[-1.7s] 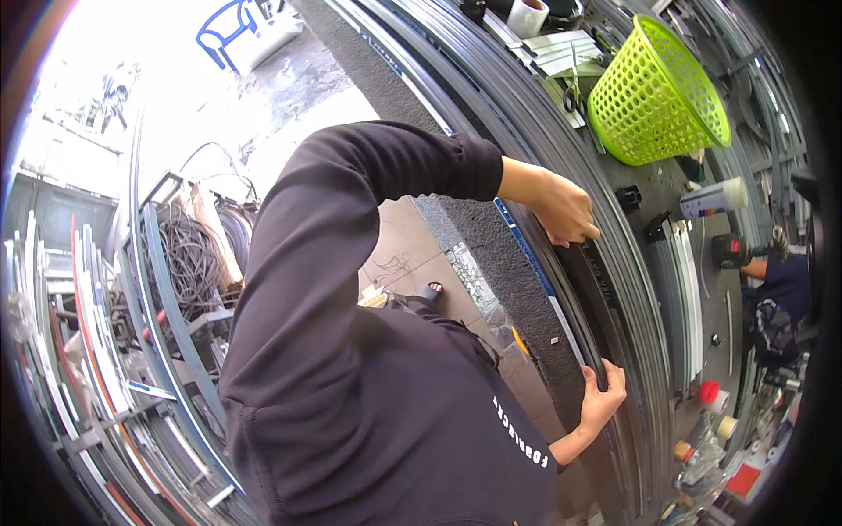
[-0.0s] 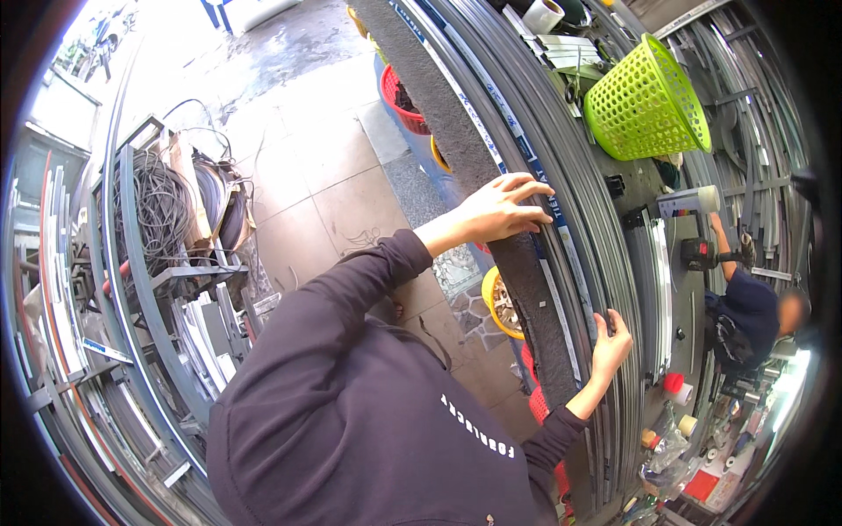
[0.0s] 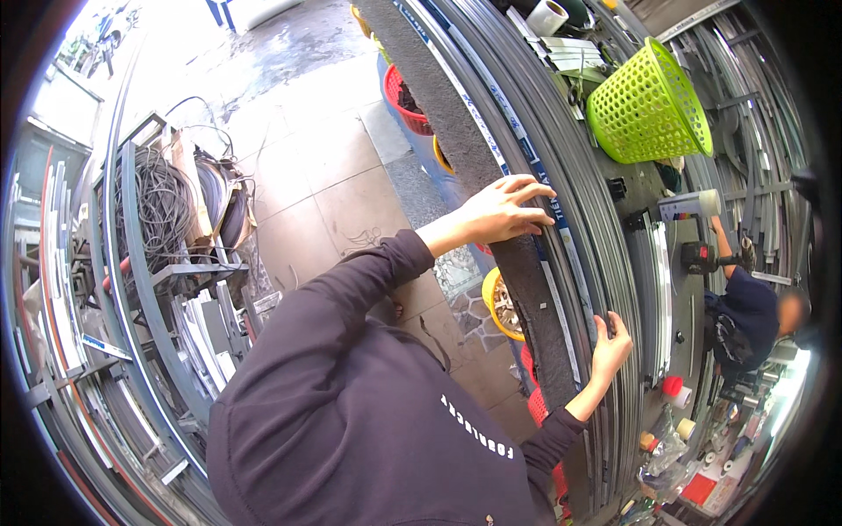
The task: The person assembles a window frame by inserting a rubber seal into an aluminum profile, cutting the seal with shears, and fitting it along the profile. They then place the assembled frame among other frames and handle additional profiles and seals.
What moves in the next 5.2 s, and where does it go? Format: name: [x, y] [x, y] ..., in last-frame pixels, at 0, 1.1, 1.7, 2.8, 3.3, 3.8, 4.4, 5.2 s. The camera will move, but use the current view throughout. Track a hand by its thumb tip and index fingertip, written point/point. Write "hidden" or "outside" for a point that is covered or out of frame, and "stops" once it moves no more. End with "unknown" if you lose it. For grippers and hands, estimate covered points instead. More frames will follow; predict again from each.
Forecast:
bundle of gray aluminum profiles: [539, 237] [539, 237] [539, 237] [539, 237] [539, 237] [515, 164] [504, 161] [471, 98]
gray aluminum profiles with blue tape: [566, 237] [536, 168] stops
left hand: [536, 234]/[550, 224] [185, 187]/[173, 175] [218, 158]/[213, 147] [476, 38]/[487, 19] [480, 57]/[473, 50] [476, 55]/[469, 52] [467, 55]/[461, 63] [483, 65]/[473, 72]
right hand: [598, 317]/[610, 314] [504, 265]/[516, 254] [611, 317]/[624, 311] [592, 315]/[607, 312] [590, 314]/[606, 311] [585, 319]/[601, 313] [592, 283]/[588, 287] [560, 185]/[584, 191]

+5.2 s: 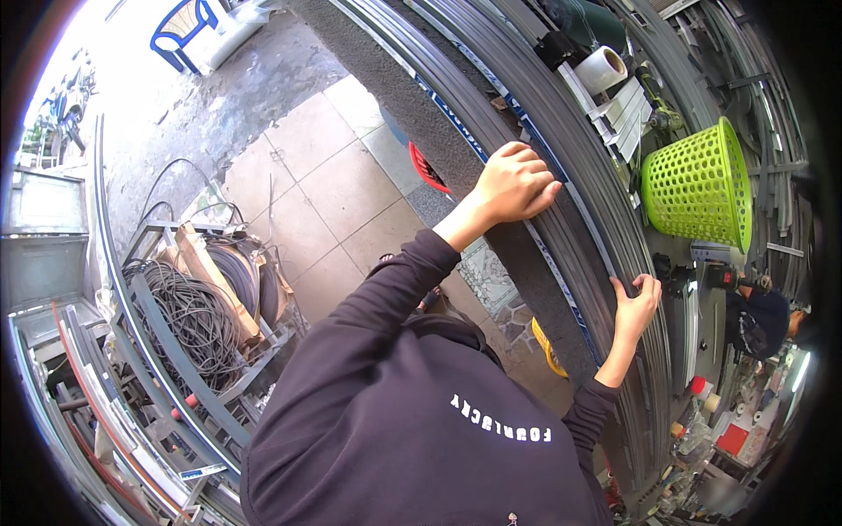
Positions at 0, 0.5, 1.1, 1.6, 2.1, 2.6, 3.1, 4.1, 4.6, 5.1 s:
bundle of gray aluminum profiles: [546, 230] [548, 232] [548, 232] [548, 232] [558, 274] [601, 270] [618, 240] [592, 175] [592, 175] hidden
gray aluminum profiles with blue tape: [585, 217] [600, 228] [618, 208] [506, 293] [526, 283] [572, 277] [600, 244] [572, 188] [572, 188] hidden
thin gray aluminum profile: hidden hidden hidden hidden hidden hidden hidden [536, 227] [443, 66] [426, 46]
left hand: [557, 185]/[542, 187] [563, 192]/[558, 182] [576, 157]/[586, 112] [429, 178]/[436, 153] [441, 169]/[495, 126] [486, 111]/[546, 83] [538, 118]/[582, 91] [486, 151]/[509, 138] [335, 169]/[327, 143] [145, 302]/[141, 304]
right hand: [615, 278]/[637, 285] [620, 283]/[639, 284] [644, 358]/[663, 346] [570, 403]/[593, 389] [576, 374]/[618, 364] [621, 388]/[652, 369] [641, 343]/[670, 320] [615, 366]/[625, 359] [557, 200]/[553, 188] [133, 211]/[126, 203]

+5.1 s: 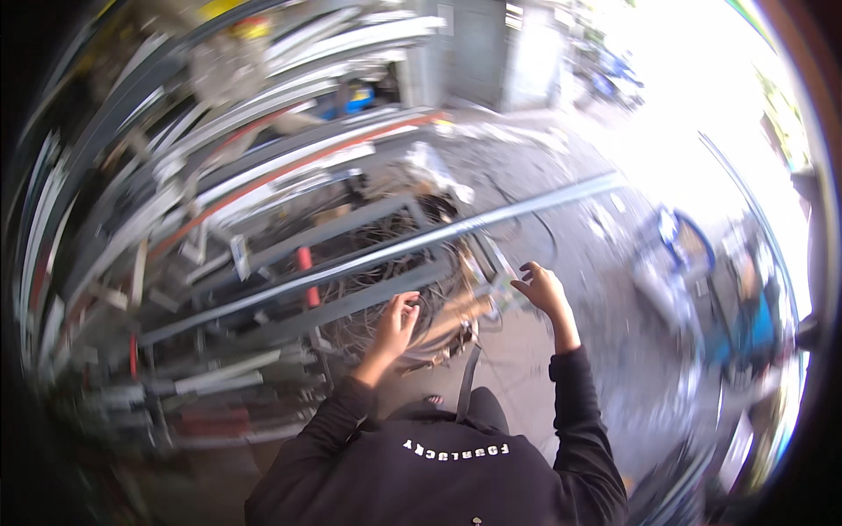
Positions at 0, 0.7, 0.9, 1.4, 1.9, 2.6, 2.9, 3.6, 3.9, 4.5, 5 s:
long dark aluminum profile: [382, 252] [397, 287] [458, 305] [551, 344] [614, 447] [593, 499] [603, 501] [636, 496] [626, 504] [679, 492] outside
left hand: [419, 310]/[418, 298] [553, 267]/[544, 264] [582, 256]/[570, 257] [671, 260]/[652, 279] [707, 335]/[693, 366] [700, 426]/[679, 422] [697, 431]/[681, 417] [713, 398]/[704, 408] [708, 415]/[697, 423] [699, 435]/[690, 445] [694, 438]/[692, 448]
right hand: [519, 286]/[529, 272] [567, 248]/[562, 242] [613, 264]/[609, 262] [642, 311]/[633, 321] [663, 448]/[654, 458] [642, 482]/[621, 491] [642, 478]/[628, 492] [655, 484]/[650, 495] [646, 506]/[625, 510] [587, 320]/[585, 321] [489, 317]/[490, 316]

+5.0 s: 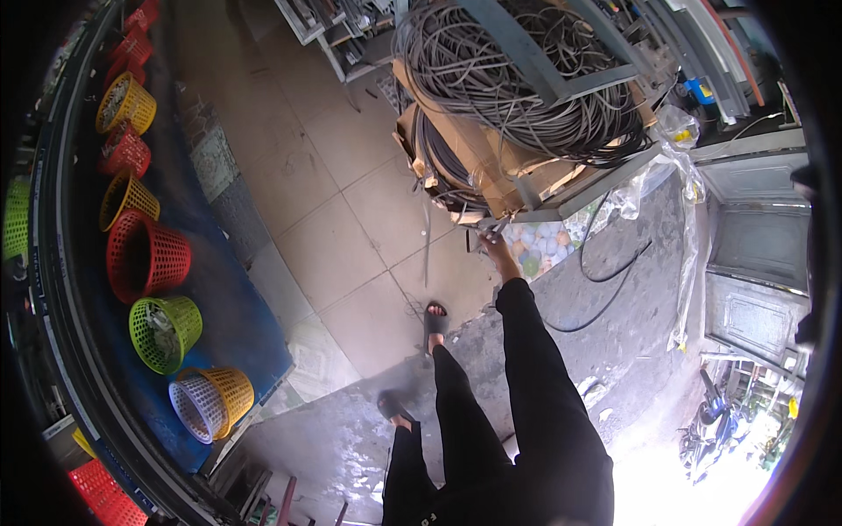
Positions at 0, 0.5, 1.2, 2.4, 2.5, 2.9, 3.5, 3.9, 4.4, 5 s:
long dark aluminum profile: [68, 289] [83, 406] [88, 377] [69, 304] [66, 330] [152, 486] [206, 522] stops
black rubber seal strip: [500, 226] [493, 277] [457, 261] [402, 311] [390, 348] [372, 425] [355, 434] [355, 449] [352, 457] outside
left hand: outside/[257, 520] outside/[250, 521] outside/[254, 522] [253, 523]/[262, 516] [251, 525]/[261, 516] [268, 519]/[283, 504] [341, 465]/[348, 458] outside [326, 508]/[319, 498] outside
right hand: [484, 232]/[486, 236] [510, 246]/[499, 257] [447, 240]/[448, 239] [361, 459]/[348, 456] outside outside outside/[366, 525] [412, 497]/[417, 492] [430, 503]/[423, 499] outside

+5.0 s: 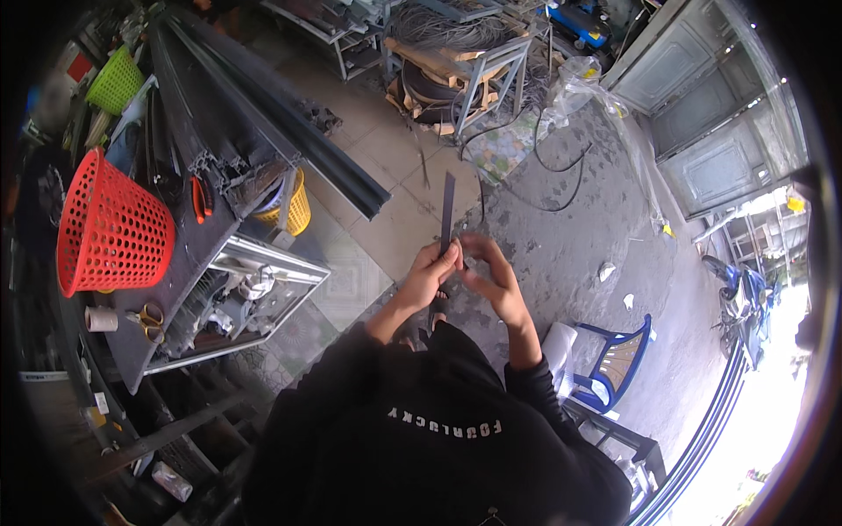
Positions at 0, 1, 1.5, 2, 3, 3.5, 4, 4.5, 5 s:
long dark aluminum profile: [289, 128] [292, 135] [295, 136] [295, 129] [264, 108] [265, 106] [231, 123] [172, 167] [198, 174]
black rubber seal strip: [446, 230] [408, 232] [403, 224] [398, 230] [409, 250] [393, 254] [452, 216] [415, 172] [450, 164]
left hand: [455, 247]/[457, 268] [318, 182]/[358, 158] [322, 183]/[358, 161] [321, 182]/[359, 161] [325, 182]/[355, 169] [322, 190]/[348, 176] [306, 274]/[317, 271] [302, 292]/[310, 306] [320, 272]/[327, 291]
right hand: [482, 260]/[472, 241] [388, 228]/[390, 245] [379, 215]/[379, 234] [398, 227]/[404, 257] [403, 249]/[409, 272] [381, 242]/[388, 262] [457, 158]/[452, 162] [460, 93]/[456, 97] [461, 103]/[459, 107]

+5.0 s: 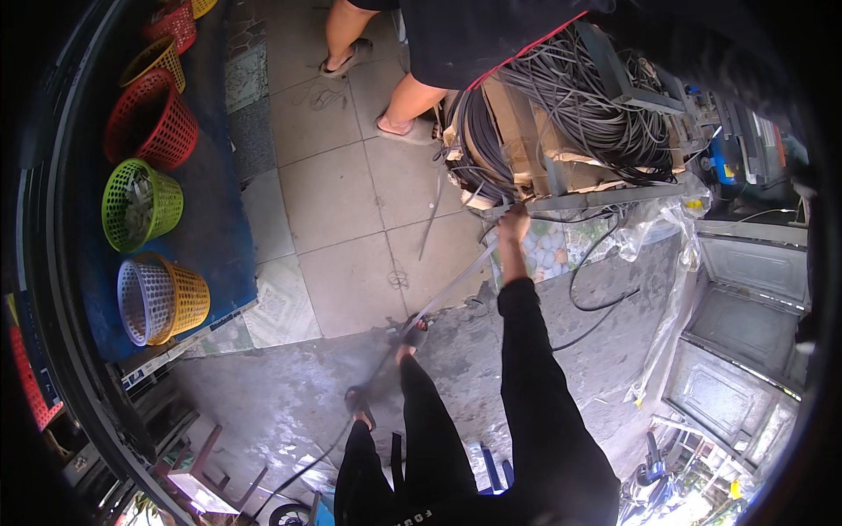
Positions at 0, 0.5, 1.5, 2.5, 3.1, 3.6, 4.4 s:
long dark aluminum profile: [63, 302] [62, 306] [115, 381] [97, 400] [106, 383] [112, 410] [99, 392]
black rubber seal strip: [432, 302] [410, 298] [370, 410] [243, 514] [238, 516] [238, 515] [264, 501]
left hand: [177, 471]/[189, 464] [172, 480]/[185, 475] [142, 470]/[188, 455] [147, 441]/[188, 437] [165, 436]/[204, 440] [161, 451]/[207, 460] [158, 441]/[200, 450]
right hand: [518, 202]/[512, 206] [489, 165]/[491, 156] [324, 521]/[312, 520] outside [234, 522]/[239, 521] [233, 519]/[240, 512] [264, 525]/[270, 522]

